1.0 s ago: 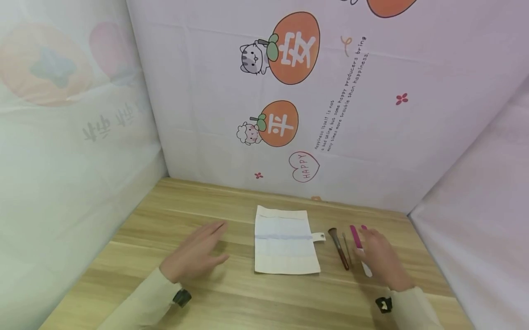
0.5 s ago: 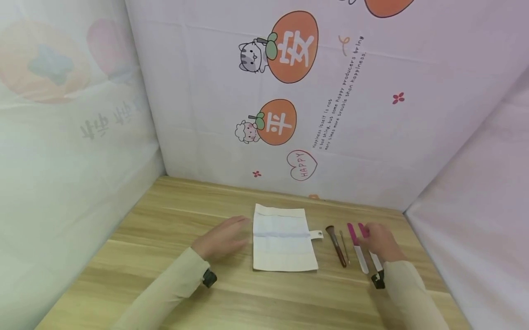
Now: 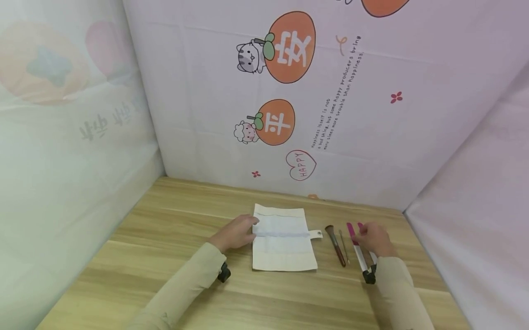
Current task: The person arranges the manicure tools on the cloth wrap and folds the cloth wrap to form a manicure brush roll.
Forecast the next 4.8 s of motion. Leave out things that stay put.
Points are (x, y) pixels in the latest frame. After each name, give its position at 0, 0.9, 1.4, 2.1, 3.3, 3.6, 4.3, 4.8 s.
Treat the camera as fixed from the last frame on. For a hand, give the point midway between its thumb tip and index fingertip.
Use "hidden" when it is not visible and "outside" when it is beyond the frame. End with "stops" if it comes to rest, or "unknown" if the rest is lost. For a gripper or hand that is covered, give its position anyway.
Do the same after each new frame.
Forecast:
pink and white nail file: (356, 247) (356, 246) (355, 241) (330, 224) (269, 199) (264, 205) (263, 221) (262, 229)
right hand: (362, 238) (358, 242) (360, 237) (332, 217) (274, 192) (270, 197) (270, 214) (270, 221)

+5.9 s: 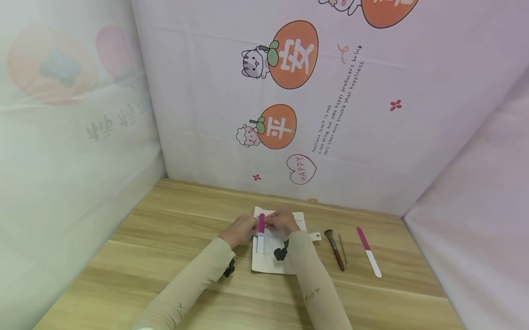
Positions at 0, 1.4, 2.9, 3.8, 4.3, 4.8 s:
pink and white nail file: (369, 252) (369, 252) (370, 249) (352, 232) (320, 219) (288, 209)
left hand: (261, 233) (269, 234) stops
right hand: (270, 221) (322, 221) (370, 244) (351, 225) (315, 210) (286, 203)

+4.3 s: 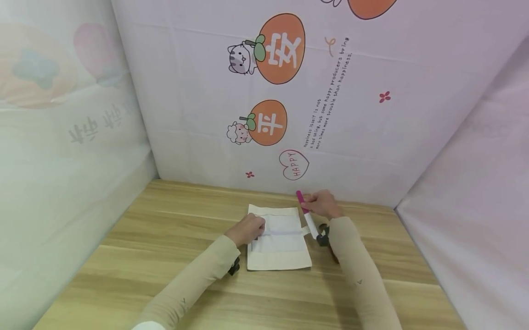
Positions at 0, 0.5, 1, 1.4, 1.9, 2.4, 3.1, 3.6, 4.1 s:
pink and white nail file: (308, 214) (276, 208) (268, 204) (267, 210) (267, 219) (266, 230) (266, 232) (267, 236) (267, 238)
right hand: (308, 205) (280, 199) (274, 196) (272, 200) (273, 211) (274, 222) (273, 217) (274, 221) (275, 223)

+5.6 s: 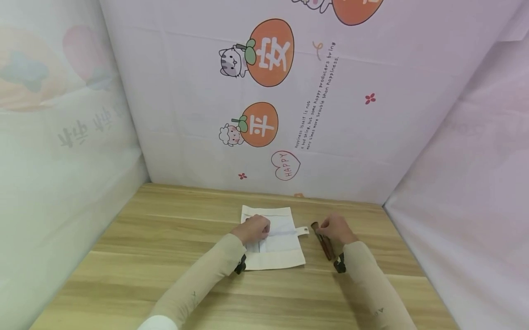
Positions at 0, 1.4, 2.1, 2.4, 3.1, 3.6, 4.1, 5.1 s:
brown-handled brush: (322, 241) (287, 213) (269, 211) (269, 216) (269, 231) (269, 233) (269, 233) (270, 238)
right hand: (324, 232) (288, 204) (275, 203) (274, 206) (274, 220) (274, 220) (273, 214) (274, 225)

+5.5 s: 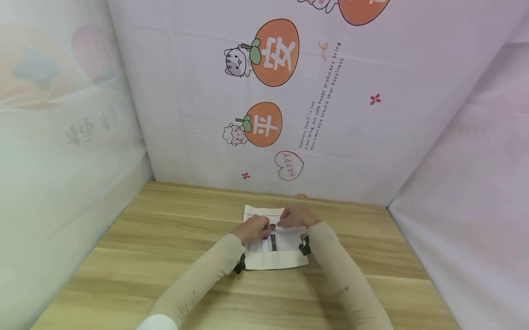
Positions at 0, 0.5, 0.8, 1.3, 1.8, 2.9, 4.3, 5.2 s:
thin metal cuticle pusher: (332, 242) (332, 242) (332, 242) (332, 242) (333, 242) (318, 219) (278, 213) (282, 234)
right hand: (285, 224) (323, 224) (337, 229) (336, 234) (337, 234) (320, 211) (284, 204) (287, 224)

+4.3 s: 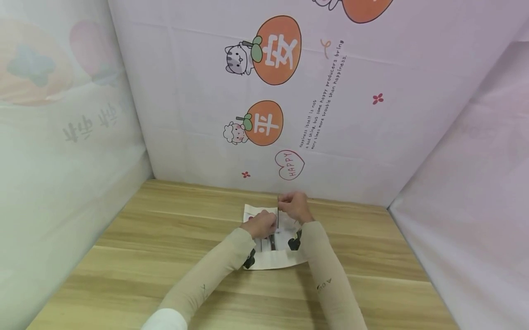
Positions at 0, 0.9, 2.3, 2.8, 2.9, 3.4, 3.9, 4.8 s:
thin metal cuticle pusher: (278, 213) (281, 234) stops
left hand: (278, 229) (279, 229) (243, 214) (251, 209) (253, 206) (252, 207) (245, 210) (242, 229)
right hand: (284, 204) (287, 224) (315, 254) (306, 258) (306, 258) (307, 254) (310, 243) (315, 230)

